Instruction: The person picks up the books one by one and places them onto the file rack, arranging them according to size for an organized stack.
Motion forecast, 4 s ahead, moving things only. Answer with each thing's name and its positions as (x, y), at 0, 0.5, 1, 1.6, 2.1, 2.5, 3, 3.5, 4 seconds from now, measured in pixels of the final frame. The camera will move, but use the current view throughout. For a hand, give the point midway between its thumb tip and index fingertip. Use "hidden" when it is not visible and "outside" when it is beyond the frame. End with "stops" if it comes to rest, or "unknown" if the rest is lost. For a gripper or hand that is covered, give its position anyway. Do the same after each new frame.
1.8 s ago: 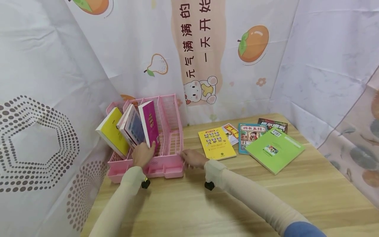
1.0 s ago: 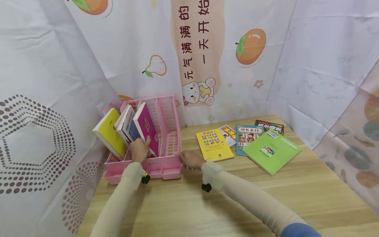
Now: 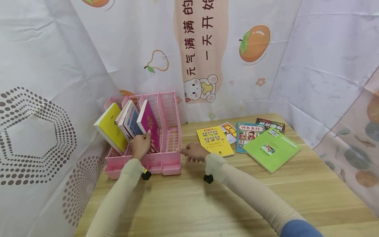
left hand: (154, 137) (173, 133) (190, 136) (207, 142) (215, 145) (217, 146) (227, 148) (229, 151) (227, 152)
right hand: (184, 155) (198, 151) (214, 146) (238, 145) (263, 146) (281, 151) (293, 160) (285, 156) (286, 157)

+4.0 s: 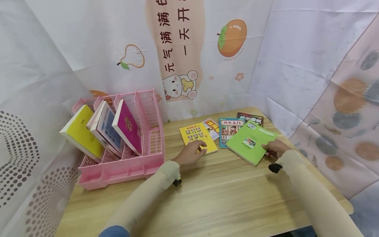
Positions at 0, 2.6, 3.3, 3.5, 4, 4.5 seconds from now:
green illustrated book: (252, 142) (225, 135) (223, 135) (218, 131) (204, 125) (197, 121)
left hand: (211, 149) (218, 142) (220, 149) (215, 145) (204, 139) (196, 136)
right hand: (268, 149) (244, 127) (239, 135) (237, 137) (224, 137) (218, 139)

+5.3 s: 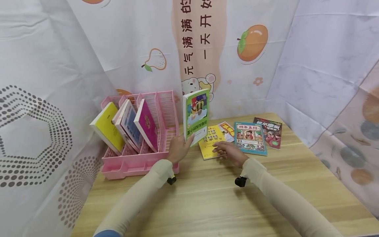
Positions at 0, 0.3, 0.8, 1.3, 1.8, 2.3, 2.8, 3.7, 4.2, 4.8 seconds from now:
green illustrated book: (196, 117) (189, 117) (178, 116) (169, 115) (163, 117) (158, 118) (150, 119) (134, 121) (143, 120) (148, 124)
left hand: (196, 135) (190, 135) (182, 132) (175, 133) (169, 133) (165, 134) (158, 136) (144, 136) (148, 139) (154, 141)
right hand: (219, 145) (214, 146) (207, 148) (199, 151) (191, 152) (182, 153) stops

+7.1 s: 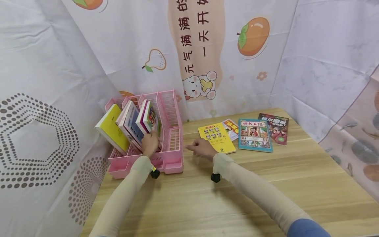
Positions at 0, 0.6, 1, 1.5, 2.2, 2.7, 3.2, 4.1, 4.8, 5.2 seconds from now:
yellow book with small cartoon pictures: (217, 138) (217, 138) (217, 138) (217, 138) (217, 138) (216, 139) (222, 128) (218, 130) (210, 120) (200, 114)
left hand: (160, 135) (180, 132) (195, 133) (210, 141) (214, 158) (215, 155) (212, 146) (223, 146) (216, 140) (208, 135)
right hand: (192, 149) (214, 143) (230, 142) (250, 141) (242, 147) (232, 149) (239, 142) (235, 143) (230, 147) (222, 149)

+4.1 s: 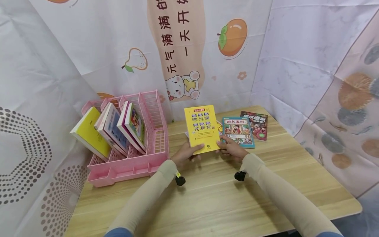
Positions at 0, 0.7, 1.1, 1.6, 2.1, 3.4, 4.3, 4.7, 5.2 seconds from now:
yellow book with small cartoon pictures: (203, 129) (195, 120) (184, 114) (174, 114) (161, 113) (132, 119) (121, 122) (132, 123) (137, 127)
left hand: (208, 145) (201, 139) (193, 134) (185, 135) (173, 133) (147, 138) (134, 145) (139, 142) (145, 141)
right hand: (220, 142) (215, 146) (208, 148) (196, 148) (186, 152) (169, 154) stops

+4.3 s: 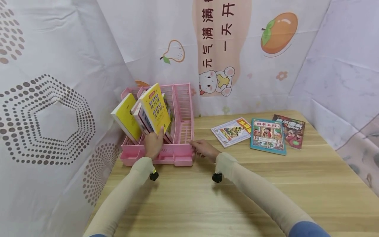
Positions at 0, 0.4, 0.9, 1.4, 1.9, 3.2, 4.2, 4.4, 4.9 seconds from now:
yellow book with small cartoon pictures: (156, 111) (165, 113) (168, 117) (167, 115) (169, 115) stops
left hand: (164, 134) (169, 131) (174, 131) (174, 130) (174, 125) (201, 125) (223, 136) (227, 137) (234, 142)
right hand: (193, 147) (194, 148) (194, 147) (193, 148) (194, 147) (214, 139) (243, 139) (250, 140) (270, 140)

